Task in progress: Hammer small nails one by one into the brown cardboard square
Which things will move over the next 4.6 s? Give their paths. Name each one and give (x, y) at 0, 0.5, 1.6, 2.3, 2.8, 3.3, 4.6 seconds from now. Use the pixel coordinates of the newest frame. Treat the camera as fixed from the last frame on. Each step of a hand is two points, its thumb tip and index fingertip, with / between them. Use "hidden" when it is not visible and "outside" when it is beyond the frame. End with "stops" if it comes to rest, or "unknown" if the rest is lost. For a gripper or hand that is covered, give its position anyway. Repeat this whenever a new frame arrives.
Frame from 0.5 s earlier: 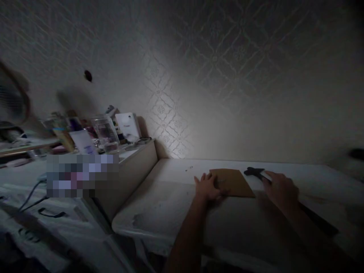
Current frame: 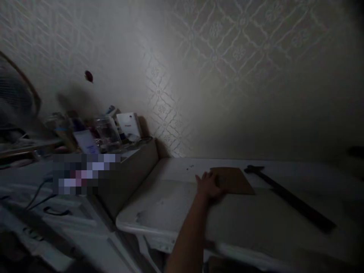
left hand: (226, 186)/(218, 174) (218, 177)/(212, 173) unknown

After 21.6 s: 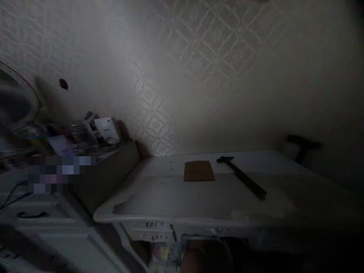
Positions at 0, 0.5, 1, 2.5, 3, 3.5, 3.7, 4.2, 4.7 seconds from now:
small metal nail: hidden hidden hidden (193, 154) (195, 155) (199, 159) (199, 162) (197, 164) (196, 165)

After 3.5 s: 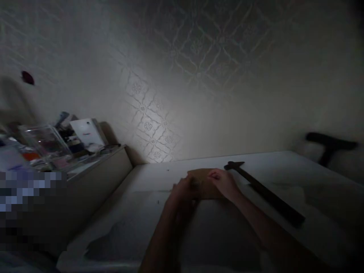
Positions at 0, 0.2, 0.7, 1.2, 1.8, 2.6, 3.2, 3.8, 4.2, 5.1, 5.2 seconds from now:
dark long-handled hammer: (263, 191) (263, 191) (263, 191) (263, 191) (263, 191) (263, 191) (263, 191) (257, 185) (241, 183) stops
brown cardboard square: (206, 184) (206, 184) (206, 184) (206, 184) (206, 184) (206, 184) (206, 184) (209, 182) (207, 177) stops
small metal nail: (208, 177) (207, 181) (204, 184) (204, 185) (205, 184) (206, 184) (207, 178) stops
right hand: (209, 178)/(208, 178) (208, 182)/(206, 182) (207, 184)/(204, 184) (208, 184)/(204, 185) (207, 184)/(204, 184) (206, 184)/(204, 185) (233, 172)/(232, 168) (242, 174)/(240, 166) (225, 175)/(218, 166) stops

